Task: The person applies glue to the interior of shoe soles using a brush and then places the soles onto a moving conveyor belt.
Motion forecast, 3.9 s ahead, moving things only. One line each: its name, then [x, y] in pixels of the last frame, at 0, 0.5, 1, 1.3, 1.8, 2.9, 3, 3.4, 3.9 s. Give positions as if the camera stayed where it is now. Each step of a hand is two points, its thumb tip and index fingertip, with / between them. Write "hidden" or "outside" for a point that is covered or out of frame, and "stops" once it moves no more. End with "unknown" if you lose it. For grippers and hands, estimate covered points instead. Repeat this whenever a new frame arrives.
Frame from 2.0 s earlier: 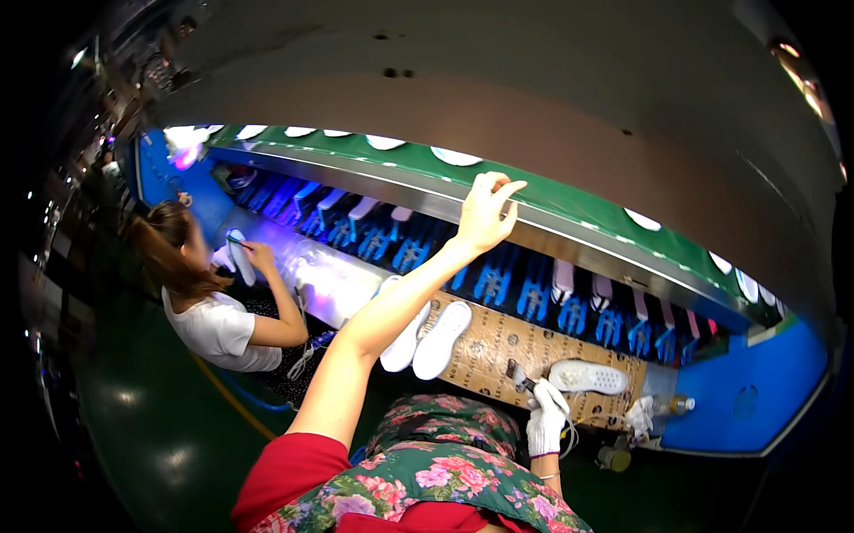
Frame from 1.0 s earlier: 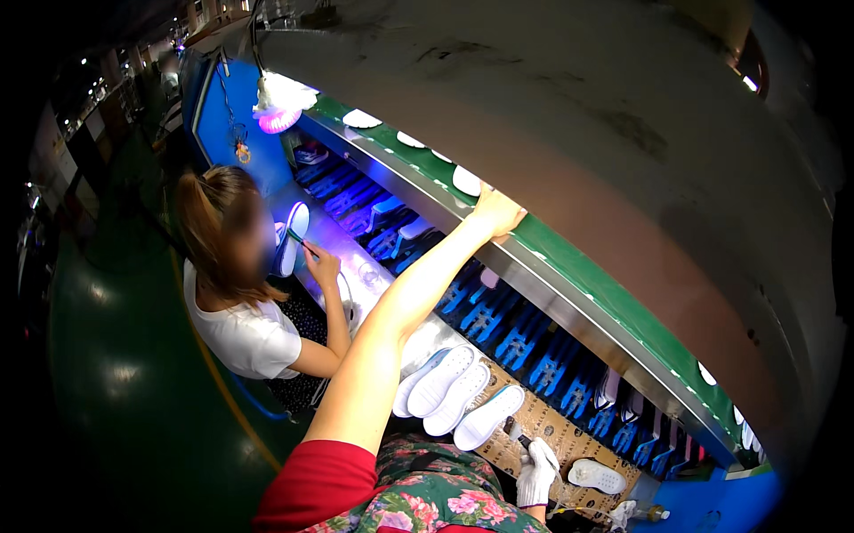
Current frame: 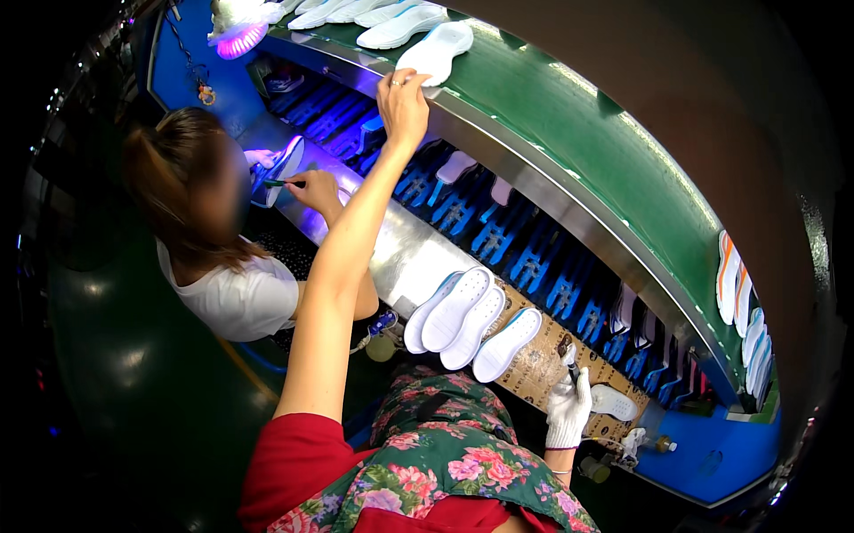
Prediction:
glue brush with black handle and feed tube: [574, 370] [585, 360] [570, 371] [564, 373] [577, 374] [593, 366] [564, 372] [549, 382] [573, 365]
white shoe sole with blue stripe: [435, 53] [460, 209] [503, 379] [511, 391] [540, 376] [549, 376] [547, 373] [539, 362] [525, 336]
left hand: [418, 86]/[427, 77] [388, 183]/[381, 167] [515, 316]/[523, 318] [489, 344]/[527, 369] [495, 333]/[563, 363] [507, 335]/[566, 357] [520, 334]/[559, 340] [505, 323]/[547, 325] [468, 290]/[537, 300]
right hand: [585, 375]/[583, 369] [599, 362]/[591, 354] [585, 378]/[581, 366] [581, 384]/[582, 368] [579, 391]/[589, 378] [587, 387]/[597, 381] [561, 399]/[570, 390] [550, 406]/[558, 397] [564, 392]/[577, 380]

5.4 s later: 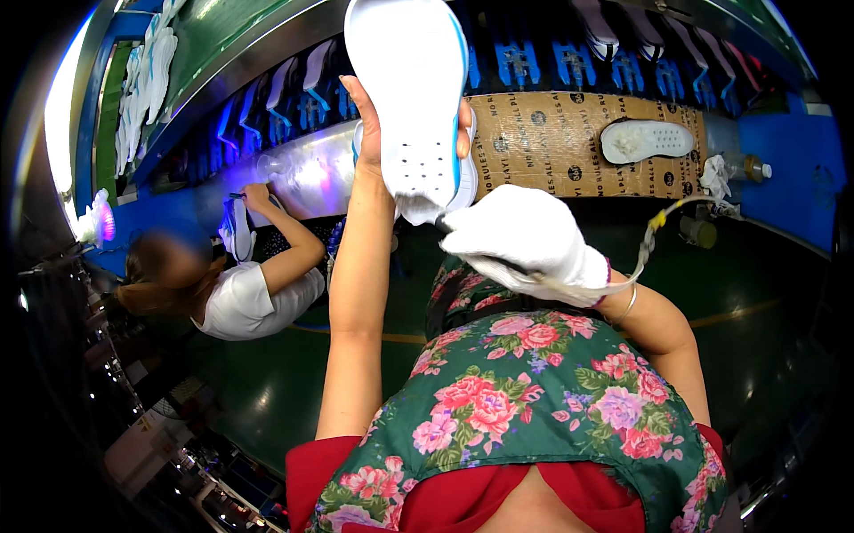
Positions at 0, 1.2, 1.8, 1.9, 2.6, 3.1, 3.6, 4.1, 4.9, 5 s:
glue brush with black handle and feed tube: [446, 224] [547, 121] [501, 176] [501, 167] [482, 119] [452, 148] [462, 127] [440, 190] [441, 207] [437, 233]
white shoe sole with blue stripe: [414, 104] [490, 125] [482, 159] [481, 153] [501, 158] [463, 137] [429, 110] [404, 107] [409, 92] [410, 94]
left hand: [331, 84]/[458, 70] [468, 101]/[518, 101] [419, 164]/[473, 140] [431, 174]/[485, 141] [453, 167]/[510, 145] [423, 146]/[496, 114] [389, 130]/[469, 89] [363, 126]/[461, 90] [334, 115]/[450, 75] [331, 116]/[454, 79]
right hand: [472, 253]/[457, 242] [569, 135]/[569, 117] [525, 199]/[520, 185] [523, 189]/[523, 177] [504, 184]/[491, 148] [484, 178]/[477, 156] [483, 173]/[475, 152] [475, 220]/[462, 192] [468, 240]/[449, 231] [468, 252]/[457, 239]

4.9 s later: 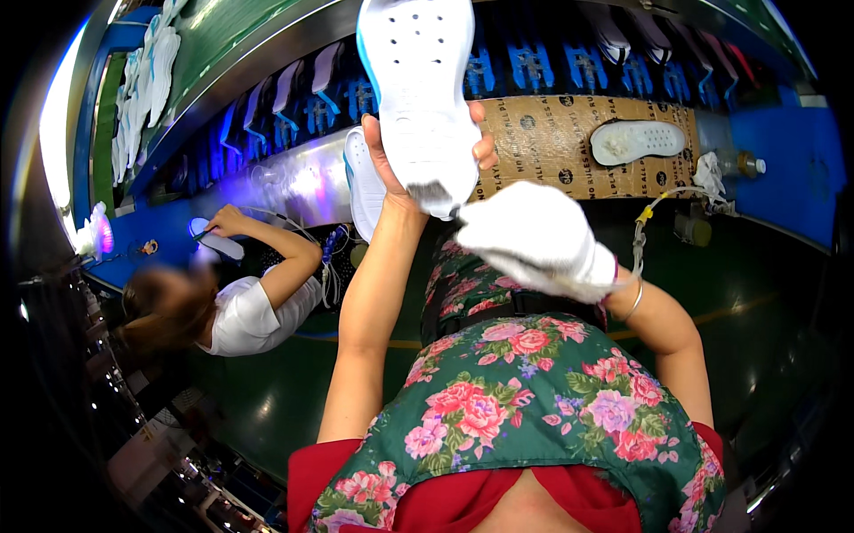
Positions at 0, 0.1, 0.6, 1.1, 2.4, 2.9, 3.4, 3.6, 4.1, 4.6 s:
glue brush with black handle and feed tube: [456, 213] [454, 240] [463, 248] [464, 201] [526, 205] [543, 197] [546, 178] [534, 177] [511, 173] [493, 184]
white shoe sole with blue stripe: [422, 100] [423, 102] [485, 102] [461, 97] [408, 124] [359, 134] [301, 152] [285, 151] [253, 13] outside
left hand: [347, 123]/[462, 83] [345, 124]/[466, 88] [369, 96]/[490, 88] [366, 95]/[479, 80] [367, 183]/[418, 131] [300, 183]/[400, 121] [263, 175]/[341, 121] [248, 173]/[334, 111] [210, 23]/outside outside
right hand: [482, 245]/[466, 237] [485, 257]/[475, 245] [492, 277]/[481, 265] [487, 231]/[482, 210] [550, 208]/[545, 195] [562, 197]/[557, 184] [563, 179]/[561, 167] [554, 177]/[550, 165] [530, 176]/[528, 162] [509, 186]/[507, 173]

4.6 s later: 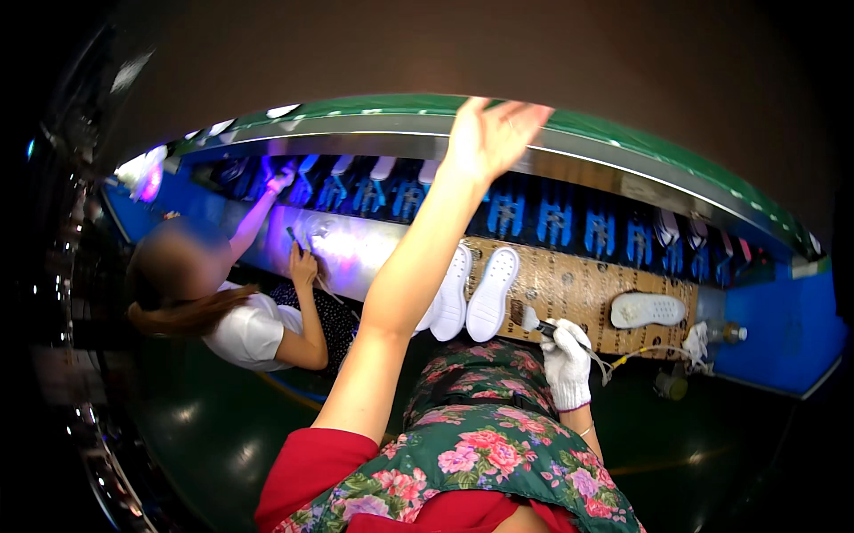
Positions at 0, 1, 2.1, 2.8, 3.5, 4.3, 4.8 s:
glue brush with black handle and feed tube: [546, 328] [585, 297] [506, 314] [509, 307] [479, 309] [466, 328] [442, 353]
white shoe sole with blue stripe: [485, 98] [500, 59] stops
white shoe sole with blue stripe: [283, 111] [352, 267] [485, 326] [498, 333] [458, 294] [431, 262] [445, 248]
left hand: [489, 78]/[526, 92] [284, 253]/[282, 234] [430, 303]/[502, 285] [446, 309]/[525, 298] [405, 277]/[478, 260] [373, 254]/[463, 265] [394, 220]/[482, 237]
right hand: [558, 333]/[559, 322] [601, 303]/[599, 289] [520, 340]/[524, 324] [521, 335]/[517, 324] [491, 343]/[483, 330] [474, 363]/[463, 350] [461, 372]/[452, 360]

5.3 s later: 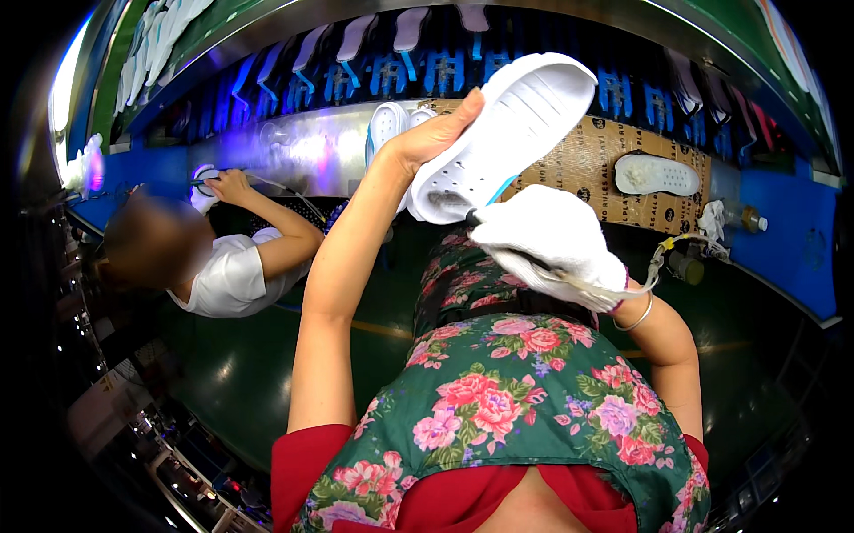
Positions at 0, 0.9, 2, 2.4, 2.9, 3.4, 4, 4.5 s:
glue brush with black handle and feed tube: [475, 219] [538, 173] [514, 116] [508, 141] [482, 142] [506, 139] [509, 166] [477, 225]
white shoe sole with blue stripe: [500, 139] [515, 169] [480, 151] [487, 144] [477, 131] [461, 112] [452, 100] [459, 91]
left hand: [473, 93]/[520, 111] [500, 155]/[521, 143] [434, 162]/[499, 132] [453, 159]/[520, 140] [446, 146]/[517, 125] [416, 129]/[497, 101] [398, 119]/[498, 94] [386, 113]/[495, 96]
right hand: [494, 257]/[481, 245] [557, 189]/[558, 174] [524, 190]/[526, 151] [526, 184]/[533, 154] [504, 191]/[511, 149] [512, 189]/[515, 163] [512, 213]/[513, 188] [503, 245]/[501, 233]

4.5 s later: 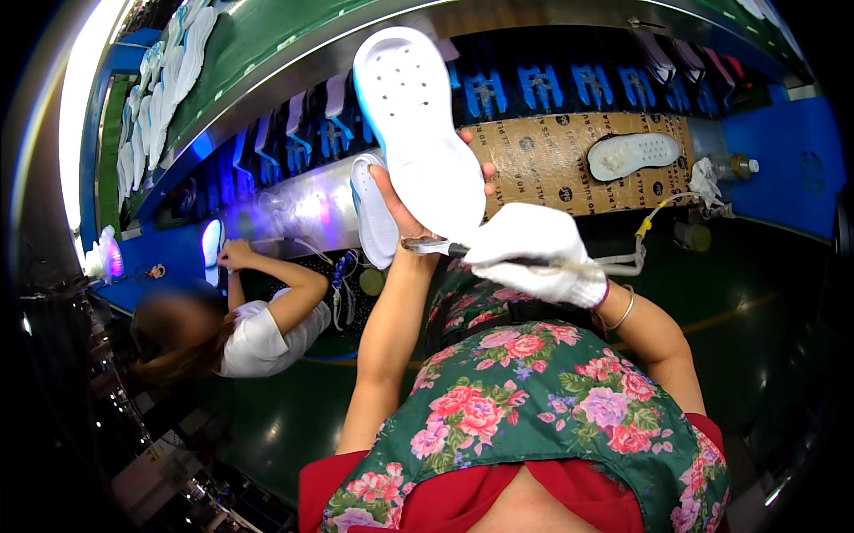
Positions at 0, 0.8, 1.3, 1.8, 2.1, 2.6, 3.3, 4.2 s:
glue brush with black handle and feed tube: [458, 249] [464, 260] [446, 272] [474, 157] [457, 216] [491, 195] [476, 192] [479, 159]
white shoe sole with blue stripe: [420, 133] [472, 141] [446, 132] [442, 162] [410, 169] [291, 5] hidden outside
white shoe sole with blue stripe: [194, 48] [194, 48] [194, 48] [194, 48] [194, 48] [194, 48] hidden [251, 208]
left hand: [362, 168]/[454, 128] [370, 160]/[466, 136] [360, 151]/[453, 120] [396, 166]/[459, 145] [358, 190]/[423, 151] [256, 51]/outside [329, 1]/outside [206, 235]/[199, 223]
right hand: [486, 262]/[480, 252] [490, 292]/[481, 280] [477, 279]/[469, 265] [500, 178]/[490, 165] [485, 217]/[479, 203] [509, 201]/[508, 186] [490, 196]/[491, 182] [497, 157]/[490, 140]

